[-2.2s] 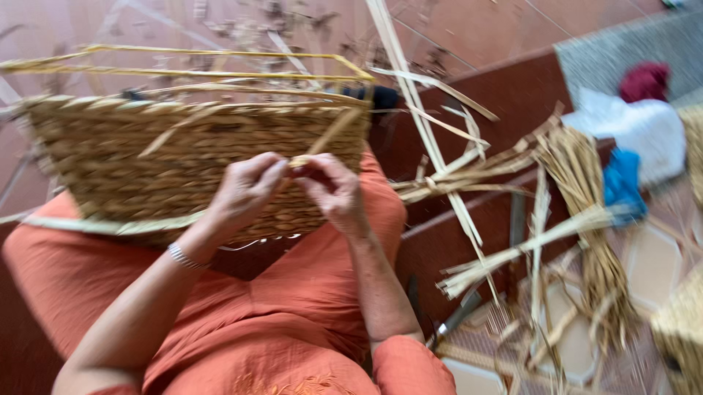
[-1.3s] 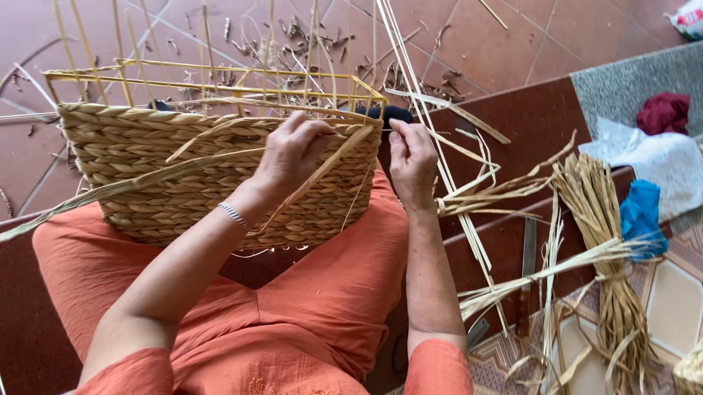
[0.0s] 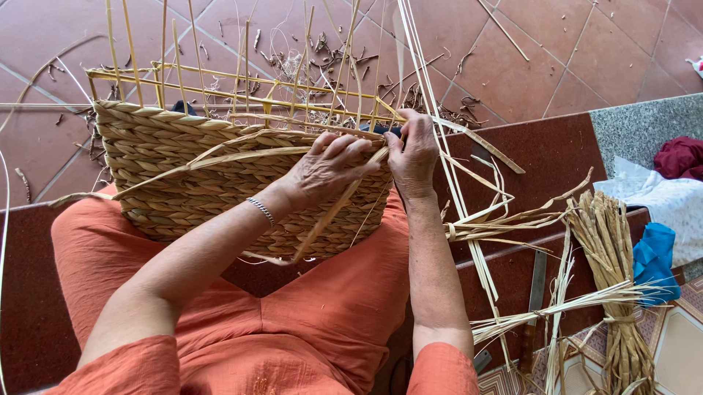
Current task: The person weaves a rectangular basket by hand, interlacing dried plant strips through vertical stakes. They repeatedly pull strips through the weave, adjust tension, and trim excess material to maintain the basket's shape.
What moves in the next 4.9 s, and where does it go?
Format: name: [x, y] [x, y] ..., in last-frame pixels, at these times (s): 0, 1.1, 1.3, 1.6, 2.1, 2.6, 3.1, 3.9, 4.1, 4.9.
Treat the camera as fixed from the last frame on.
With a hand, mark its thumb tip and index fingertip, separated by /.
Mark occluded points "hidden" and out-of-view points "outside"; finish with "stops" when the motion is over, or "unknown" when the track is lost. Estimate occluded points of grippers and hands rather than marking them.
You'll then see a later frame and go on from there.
woven rectangular basket: [244, 176] [246, 177] [245, 176] [246, 179] [248, 179] [250, 178] [251, 177] [254, 176] stops
long dried plant strip: [209, 162] [210, 194] [209, 194] [210, 195] [215, 191] [219, 191] [215, 137] [241, 170] [242, 167] [201, 154]
left hand: [353, 174]/[381, 162] [363, 139]/[365, 139] [351, 147]/[355, 129] [320, 142]/[323, 136] [326, 168]/[331, 161] [320, 180]/[328, 166] [298, 110]/[302, 94] [371, 104]/[364, 85] [370, 83]/[372, 81] [304, 142]/[307, 134]
right hand: [389, 132]/[395, 118] [379, 132]/[381, 129] [374, 136]/[369, 134] [373, 129]/[375, 131] [369, 127]/[371, 124] [363, 131]/[362, 127] [362, 151]/[360, 134] [371, 132]/[369, 127] [372, 131]/[370, 127] [361, 128]/[364, 129]

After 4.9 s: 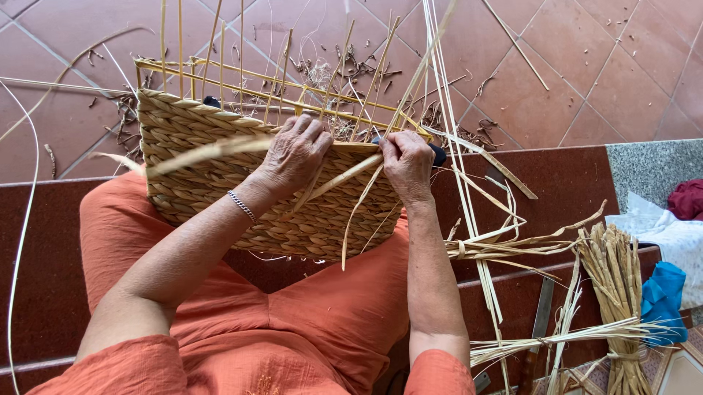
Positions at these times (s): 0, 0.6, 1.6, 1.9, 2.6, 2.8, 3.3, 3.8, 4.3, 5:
long dried plant strip: [225, 148] [246, 142] [244, 152] [228, 207] [278, 193] [266, 198] [210, 205] [227, 118] [247, 112] [238, 152]
left hand: [325, 146]/[328, 139] [336, 168]/[333, 166] [376, 117]/[372, 113] [365, 165]/[369, 166] [313, 149]/[316, 144] [304, 147]/[295, 149] [315, 171]/[314, 147] [326, 139]/[335, 123] [373, 108]/[370, 106] [308, 139]/[323, 112]
right hand: [382, 138]/[384, 139] [379, 144]/[371, 133] [383, 138]/[382, 131] [374, 136]/[377, 136] [374, 134]/[378, 137] [376, 132]/[378, 135] [366, 130]/[361, 128] [360, 142]/[361, 133] [374, 135]/[369, 131] [360, 144]/[356, 139]

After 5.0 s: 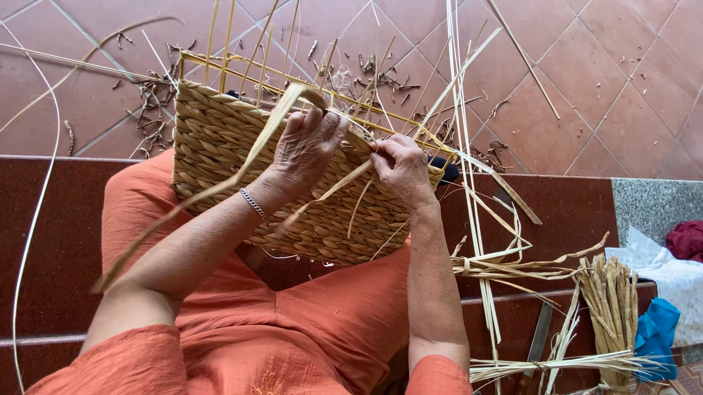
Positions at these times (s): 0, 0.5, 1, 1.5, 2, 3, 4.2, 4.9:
long dried plant strip: [258, 148] [260, 94] [264, 111] [256, 119] [238, 126] [238, 156] [214, 173] [218, 173]
left hand: [328, 142]/[346, 117] [276, 137]/[275, 132] [328, 153]/[331, 149] [252, 124]/[251, 116] [346, 169]/[346, 161] [376, 128]/[371, 127] [325, 141]/[325, 137] [320, 156]/[321, 152]
right hand: [378, 152]/[375, 147] [378, 144]/[380, 139] [384, 142]/[385, 142] [381, 138]/[389, 134] [381, 149]/[374, 139] [381, 140]/[378, 136] [371, 138]/[373, 138] [364, 135]/[359, 133]

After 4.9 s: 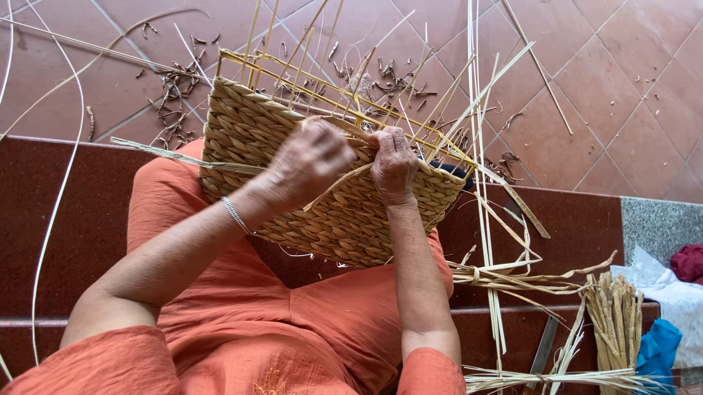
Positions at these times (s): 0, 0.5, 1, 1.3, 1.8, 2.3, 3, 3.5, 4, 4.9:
long dried plant strip: [236, 168] [228, 106] [311, 53] [357, 60] [294, 177] [343, 134] [228, 125] [235, 124] [230, 131] [224, 135]
left hand: [340, 157]/[340, 153] [339, 131]/[342, 124] [373, 131]/[372, 127] [381, 124]/[379, 120] [363, 174]/[367, 168] [337, 132]/[340, 120] [348, 155]/[330, 150] [340, 144]/[349, 127] [355, 151]/[358, 141] [360, 138]/[355, 136]
right hand: [382, 139]/[378, 137] [378, 154]/[374, 143] [388, 145]/[382, 141] [383, 145]/[379, 137] [378, 139]/[379, 139] [374, 138]/[376, 138] [376, 132]/[388, 128] [364, 155]/[366, 138] [369, 131]/[386, 123] [368, 146]/[364, 134]

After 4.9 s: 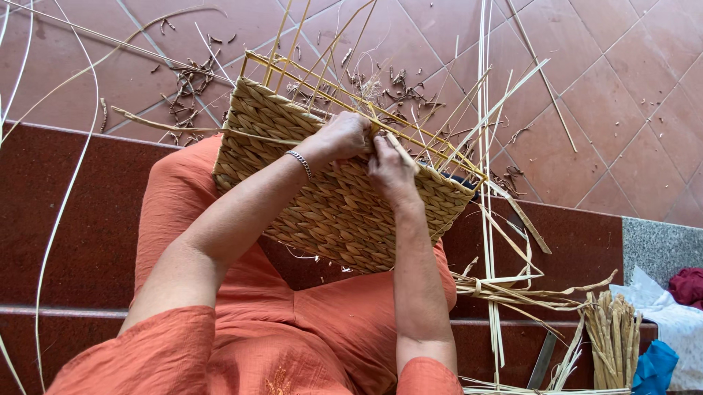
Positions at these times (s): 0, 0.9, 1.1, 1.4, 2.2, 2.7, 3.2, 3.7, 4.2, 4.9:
small tied bundle of dried strips: [512, 294] [512, 294] [512, 294] [512, 294] [512, 294] [512, 294] [512, 294] [512, 294] [504, 293] [535, 309]
long dried plant strip: [247, 135] [251, 145] [247, 156] [252, 154] [267, 151] stops
left hand: [370, 144]/[365, 142] [357, 132]/[355, 123] [354, 134]/[349, 125] [369, 141]/[361, 130] [330, 125]/[332, 123] [305, 109]/[307, 106] [287, 99]/[291, 94] [275, 99]/[274, 90] [225, 103]/[227, 103] [293, 151]/[297, 153]
right hand: [377, 152]/[374, 140] [380, 156]/[376, 138] [384, 155]/[385, 134] [382, 156]/[377, 139] [466, 200]/[464, 194] [458, 186]/[466, 191] [378, 154]/[378, 149] [368, 155]/[374, 141] [480, 284]/[481, 287] [543, 300]/[544, 295]

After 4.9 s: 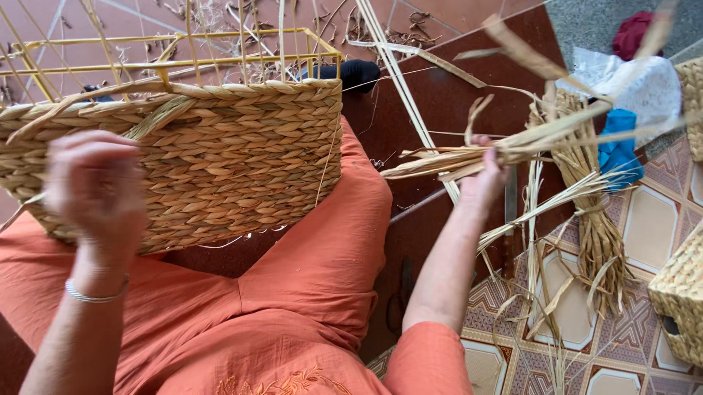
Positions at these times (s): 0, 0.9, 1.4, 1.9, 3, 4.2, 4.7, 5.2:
woven rectangular basket: [176, 156] [176, 156] [176, 156] [176, 156] [206, 153] stops
small tied bundle of dried strips: [483, 157] [440, 176] [456, 176] [441, 182] stops
long dried plant strip: [148, 124] [148, 124] [148, 124] [148, 124] [148, 124] [93, 188] [89, 124] [85, 191]
long dried plant strip: hidden [330, 175] [166, 183] hidden [96, 118] [99, 123] outside [122, 268]
left hand: [125, 153]/[125, 154] [242, 177]/[249, 170] outside outside [201, 127]/[190, 99] [204, 117]/[201, 112] [205, 122]/[200, 105] [188, 81]/[193, 90]
right hand: [492, 143]/[491, 137] [461, 164]/[454, 154] [457, 159]/[448, 158] [417, 113]/[419, 108] [225, 82]/[212, 75] [223, 90]/[204, 87] [215, 87]/[210, 85] [212, 84]/[206, 80]

